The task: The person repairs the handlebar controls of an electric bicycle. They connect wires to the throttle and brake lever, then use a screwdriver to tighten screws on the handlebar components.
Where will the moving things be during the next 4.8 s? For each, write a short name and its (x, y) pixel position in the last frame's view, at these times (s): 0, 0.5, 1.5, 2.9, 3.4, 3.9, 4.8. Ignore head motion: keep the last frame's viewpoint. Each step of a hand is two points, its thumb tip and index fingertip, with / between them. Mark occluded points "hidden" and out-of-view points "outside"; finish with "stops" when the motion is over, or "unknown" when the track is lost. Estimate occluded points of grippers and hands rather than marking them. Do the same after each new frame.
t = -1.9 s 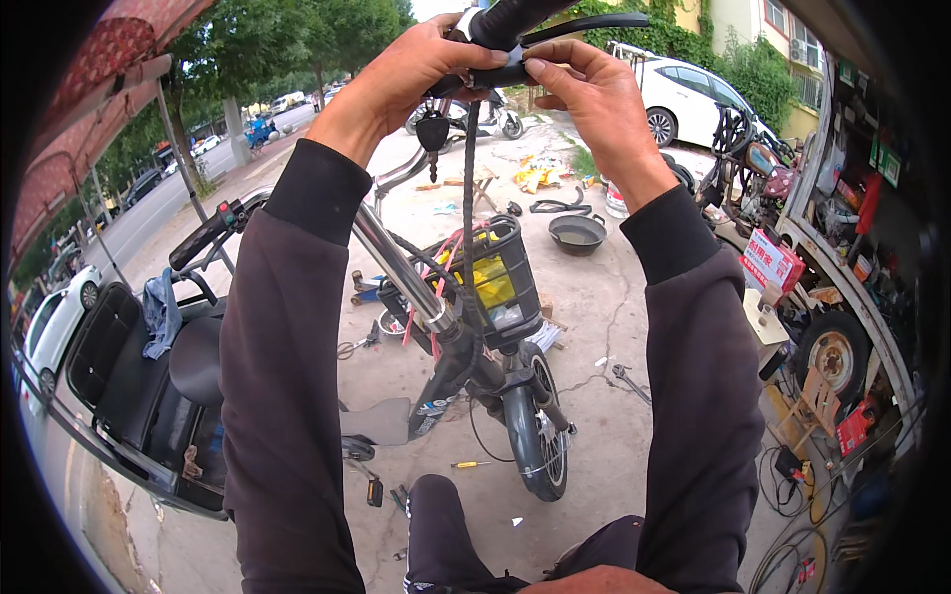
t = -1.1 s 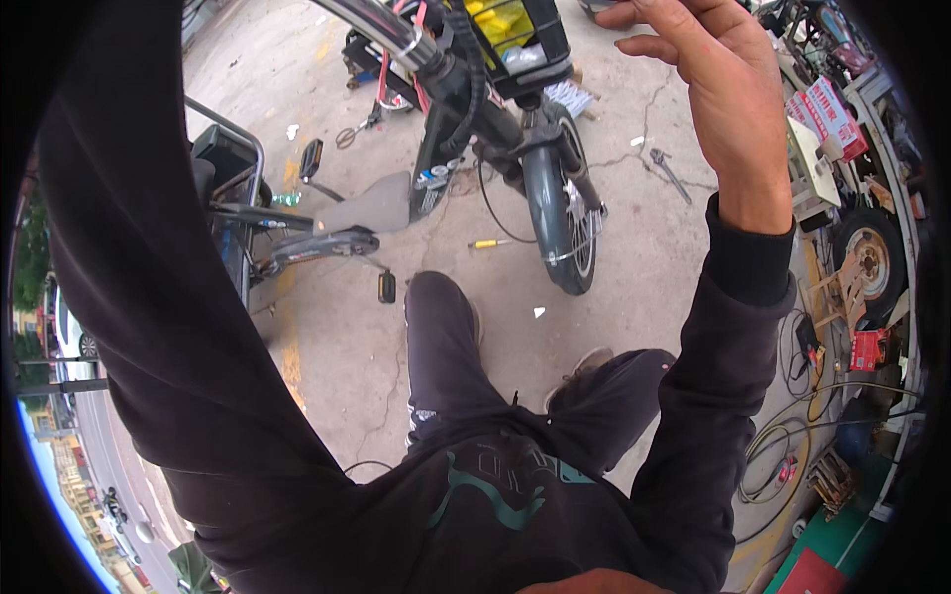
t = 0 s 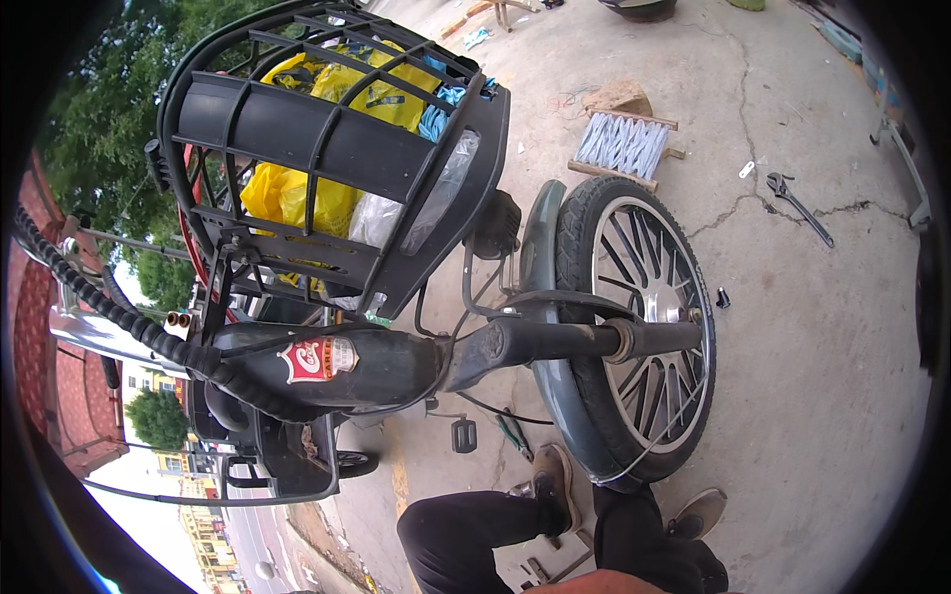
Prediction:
yellow-handled screwdriver: (547, 444) (543, 500) hidden hidden hidden hidden hidden
right hand: (579, 397)/(580, 383) (548, 488)/(553, 477) unknown

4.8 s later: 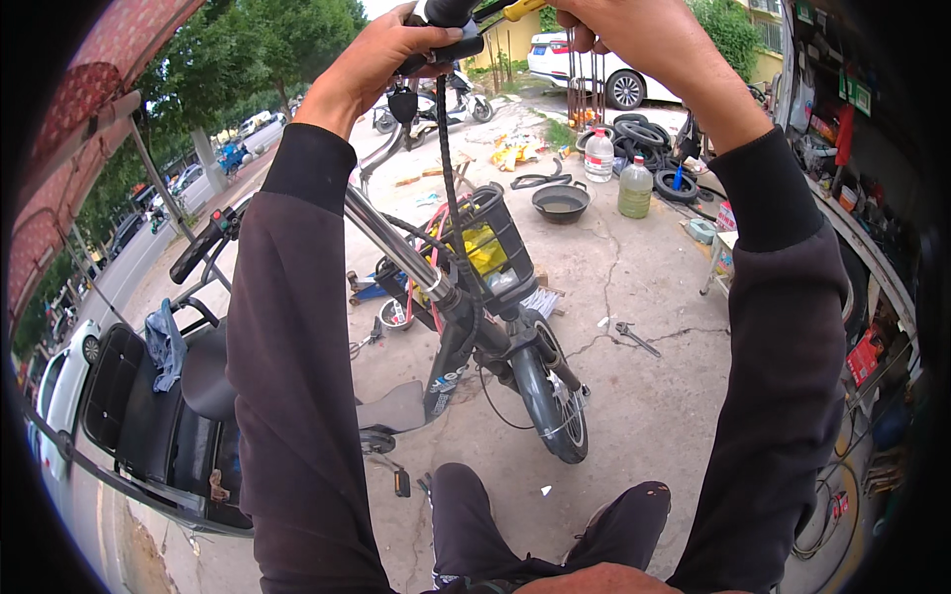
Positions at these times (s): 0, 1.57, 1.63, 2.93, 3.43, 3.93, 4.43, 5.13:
yellow-handled screwdriver: (520, 9) (524, 12) (526, 13) (543, 19) (512, 14) (525, 2) (556, 16) (642, 185)
right hand: outside outside outside/(567, 1) (571, 14)/(577, 19) outside outside (592, 5)/(593, 16) (677, 196)/(660, 195)

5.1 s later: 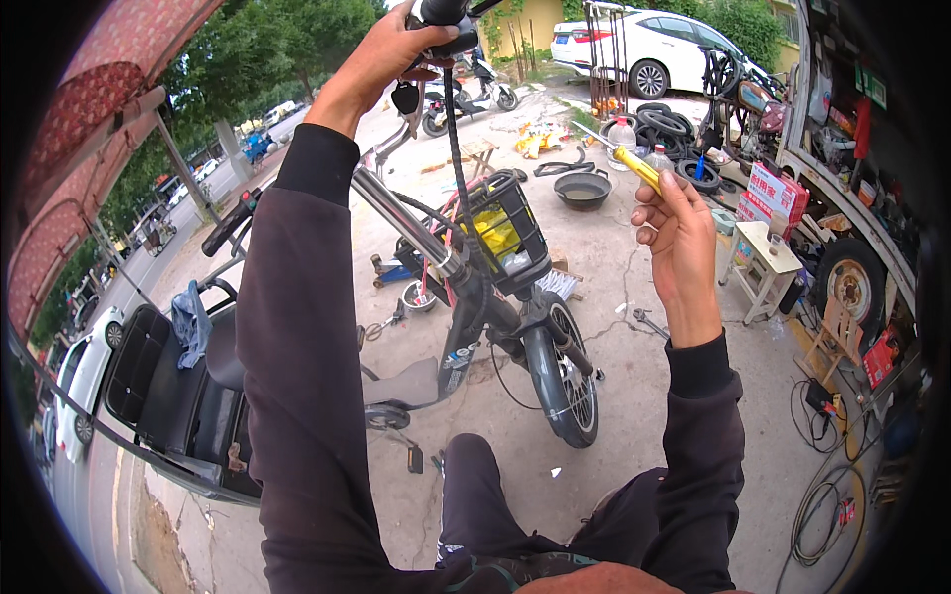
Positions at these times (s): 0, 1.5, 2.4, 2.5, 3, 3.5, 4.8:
yellow-handled screwdriver: (636, 165) (601, 421) (645, 422) (635, 436) (639, 250) (495, 96) (484, 93)
black throttle grip with switch housing: (441, 15) hidden hidden (405, 43) (405, 43) (352, 95) (372, 104)
left hand: (452, 28)/(449, 12) (593, 351)/(616, 346) (596, 419)/(649, 380) (599, 437)/(655, 392) (433, 94)/(360, 21) (425, 91)/(409, 20) (434, 100)/(413, 49)
right hand: (669, 174)/(655, 174) (604, 443)/(588, 429) (652, 442)/(657, 410) (627, 446)/(634, 416) (623, 265)/(615, 255) (453, 66)/(452, 81) (449, 61)/(442, 88)

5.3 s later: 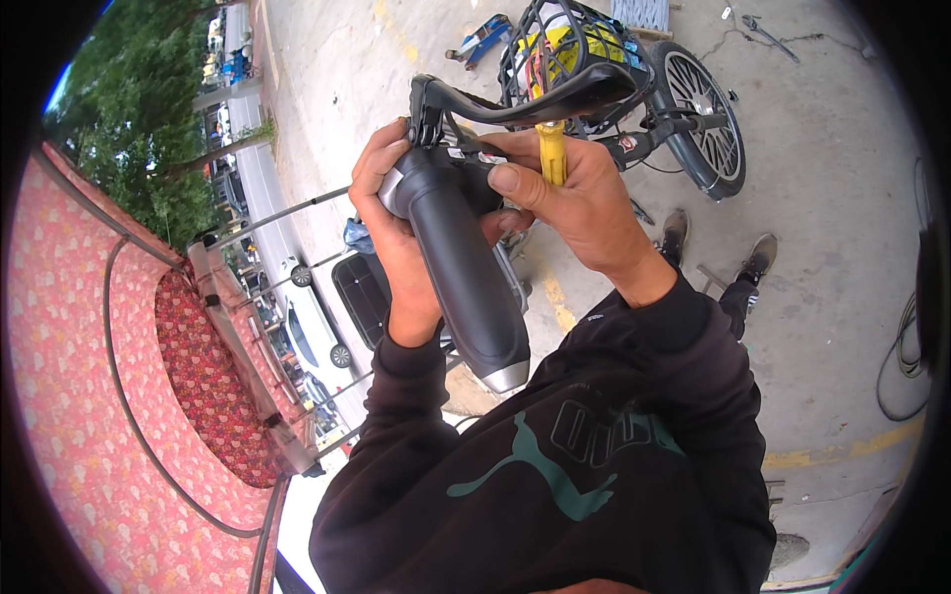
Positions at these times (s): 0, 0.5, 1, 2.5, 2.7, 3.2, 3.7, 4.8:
yellow-handled screwdriver: (553, 151) (540, 159) (590, 237) (551, 270) (562, 267) (565, 267) (557, 272) (566, 283)
black throttle grip with switch housing: (458, 255) (449, 245) (449, 239) (480, 238) (486, 235) (493, 240) (490, 252) (483, 270)
left hand: (504, 203)/(394, 143) (500, 192)/(392, 138) (502, 183)/(398, 135) (524, 195)/(410, 132) (521, 189)/(410, 130) (525, 194)/(412, 134) (526, 197)/(412, 136) (521, 208)/(411, 148)
right hand: (493, 173)/(476, 143) (486, 174)/(481, 153) (590, 280)/(603, 222) (565, 337)/(570, 307) (594, 327)/(618, 290) (574, 334)/(602, 294) (579, 332)/(596, 307) (556, 357)/(603, 314)

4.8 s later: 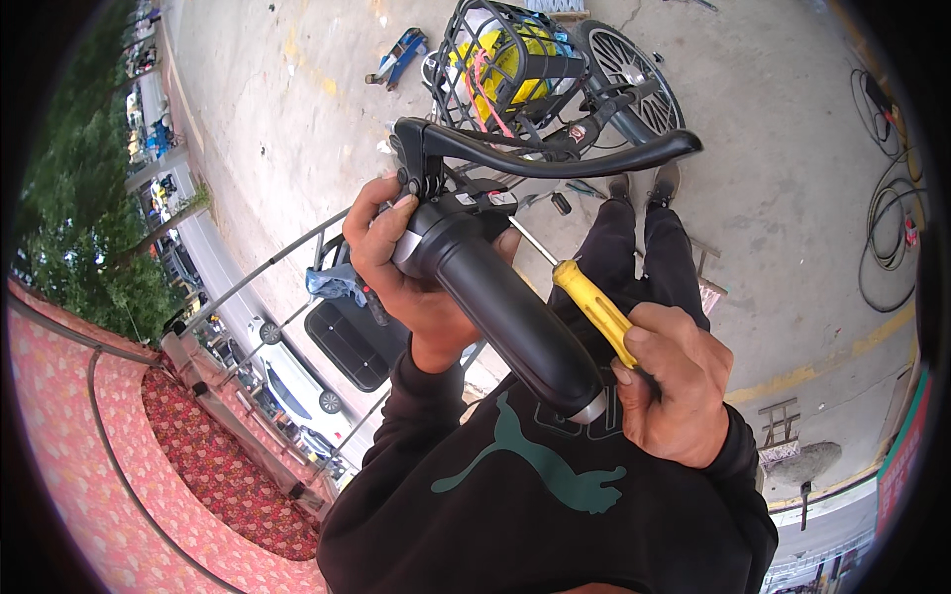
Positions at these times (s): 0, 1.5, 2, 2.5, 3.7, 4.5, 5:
yellow-handled screwdriver: (588, 301) (614, 341) (617, 350) (614, 342) (615, 336) (610, 338) (621, 341)
left hand: (518, 234)/(404, 201) (533, 256)/(410, 227) (526, 256)/(411, 231) (536, 251)/(407, 225) (532, 237)/(409, 220) (527, 261)/(416, 228) (533, 257)/(419, 226)
right hand: (592, 370)/(634, 324) (612, 410)/(663, 341) (620, 413)/(663, 359) (620, 410)/(661, 346) (619, 389)/(659, 360) (622, 399)/(649, 345) (637, 401)/(663, 351)

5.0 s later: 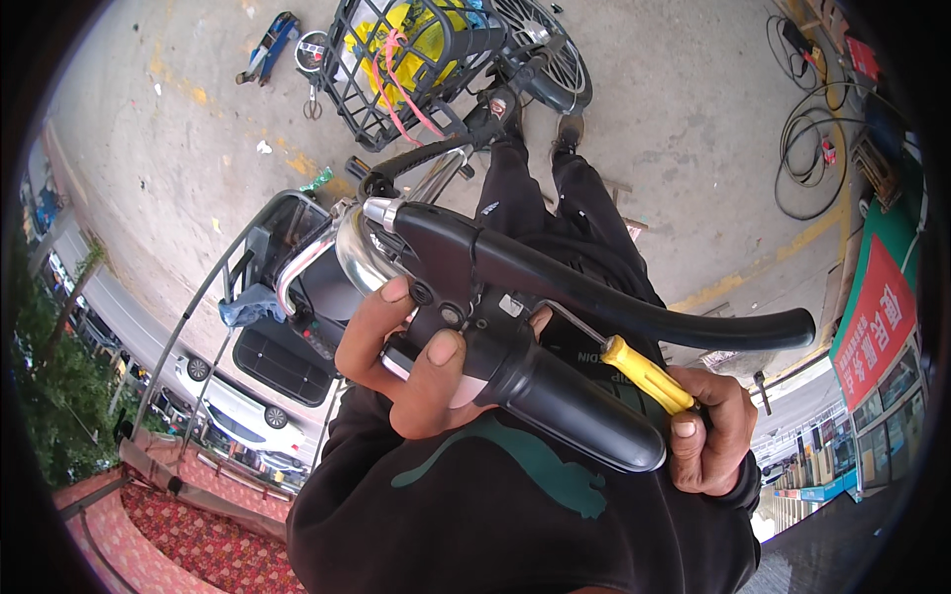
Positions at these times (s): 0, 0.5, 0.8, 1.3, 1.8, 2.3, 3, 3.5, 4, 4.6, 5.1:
yellow-handled screwdriver: (636, 368) (630, 379) (632, 379) (631, 380) (623, 380) (631, 377) (631, 375) (631, 370) (648, 370) (675, 253) (763, 260)
black throttle grip with switch housing: (553, 391) (551, 395) (553, 396) (552, 394) (552, 393) (554, 394) (555, 393) (553, 391) (546, 380) (504, 363) (370, 377)
left hand: (545, 313)/(423, 325) (552, 310)/(426, 338) (545, 308)/(431, 333) (554, 308)/(427, 339) (533, 304)/(437, 348) (550, 305)/(428, 341) (541, 313)/(432, 335) (543, 302)/(421, 327) (545, 292)/(441, 319) (508, 283)/(400, 306) (340, 324)/(267, 329)
right hand: (665, 421)/(674, 369) (657, 406)/(671, 387) (643, 424)/(665, 375) (655, 409)/(672, 391) (639, 412)/(664, 386) (650, 432)/(664, 385) (656, 416)/(668, 381) (666, 417)/(650, 382) (695, 381)/(643, 377) (653, 274)/(655, 269) (754, 263)/(739, 264)

